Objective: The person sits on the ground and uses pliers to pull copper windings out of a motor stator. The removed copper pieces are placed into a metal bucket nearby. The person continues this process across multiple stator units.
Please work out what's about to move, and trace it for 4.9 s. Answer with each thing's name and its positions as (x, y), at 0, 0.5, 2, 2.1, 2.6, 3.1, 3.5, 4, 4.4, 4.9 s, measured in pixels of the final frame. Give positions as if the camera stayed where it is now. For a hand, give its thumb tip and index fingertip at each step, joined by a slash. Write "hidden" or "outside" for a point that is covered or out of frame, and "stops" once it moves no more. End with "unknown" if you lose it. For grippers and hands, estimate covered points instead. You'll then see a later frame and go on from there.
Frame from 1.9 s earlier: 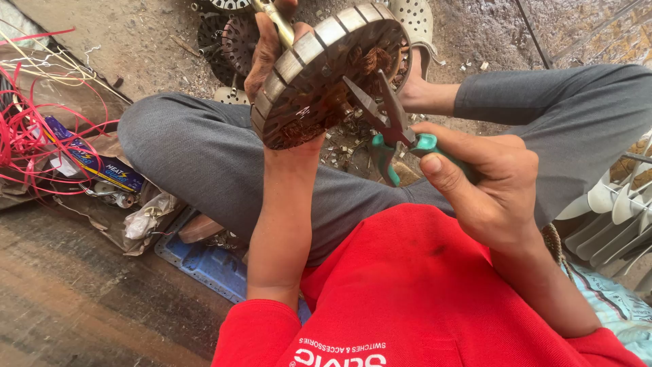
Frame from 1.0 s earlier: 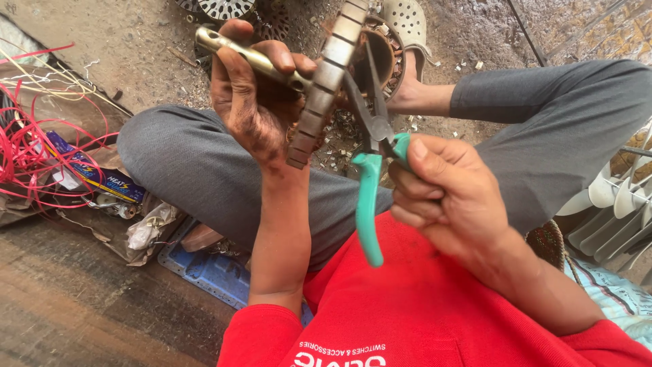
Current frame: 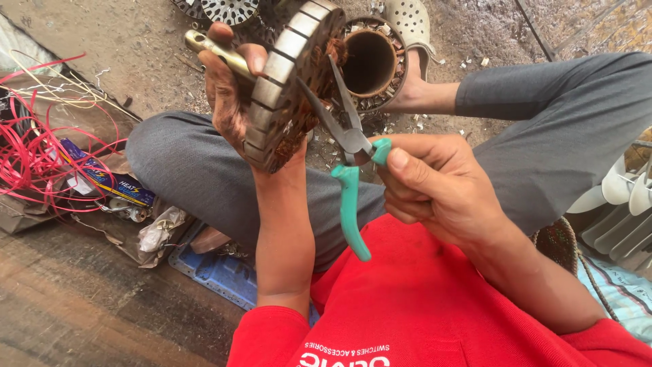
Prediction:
slotted metal stator with shaft and copper windings: (292, 87) (318, 67) (294, 86) (294, 86) (295, 85) (309, 80) (314, 74) (320, 78) (333, 78) (349, 78)
needle-nose pliers with teal handles: (354, 144) (386, 97) (343, 165) (345, 165) (349, 157) (354, 135) (356, 124) (374, 124) (406, 97) (410, 106)
left hand: (203, 64)/(225, 35) (212, 78)/(233, 56) (213, 48)/(230, 23) (212, 47)/(232, 28) (209, 49)/(228, 25) (204, 56)/(229, 34) (209, 60)/(231, 31) (215, 54)/(238, 35) (228, 61)/(250, 38) (266, 81)/(273, 56)
right hand: (402, 153)/(362, 155) (408, 121)/(401, 145) (358, 199)/(329, 172) (360, 197)/(333, 171) (360, 193)/(337, 175) (359, 175)/(340, 150) (355, 167)/(344, 140) (376, 178)/(367, 101) (399, 141)/(388, 76) (414, 133)/(423, 51)

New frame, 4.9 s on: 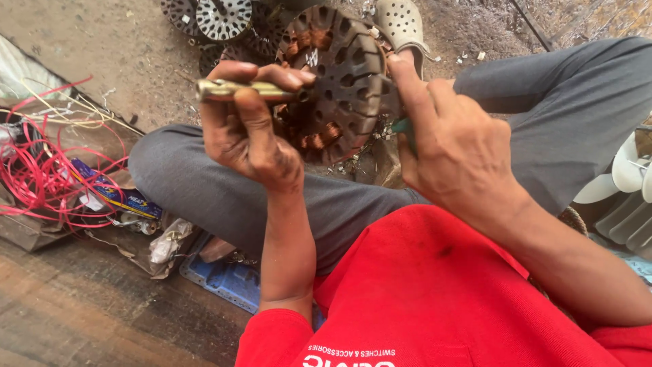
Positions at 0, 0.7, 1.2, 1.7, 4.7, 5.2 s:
needle-nose pliers with teal handles: (393, 108) (415, 117) (413, 115) (412, 115) hidden hidden
left hand: (245, 97)/(251, 72) (284, 113)/(275, 80) (280, 105)/(274, 68) (265, 98)/(263, 65) unknown
right hand: (401, 134)/(400, 54) (406, 129)/(412, 98) (386, 115)/(402, 87) (395, 107)/(405, 81) unknown

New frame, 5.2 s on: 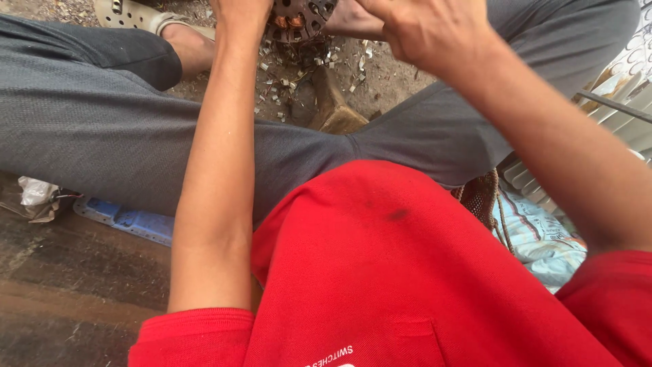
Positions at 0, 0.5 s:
right hand: (390, 9)/outside (366, 96)/(348, 61)

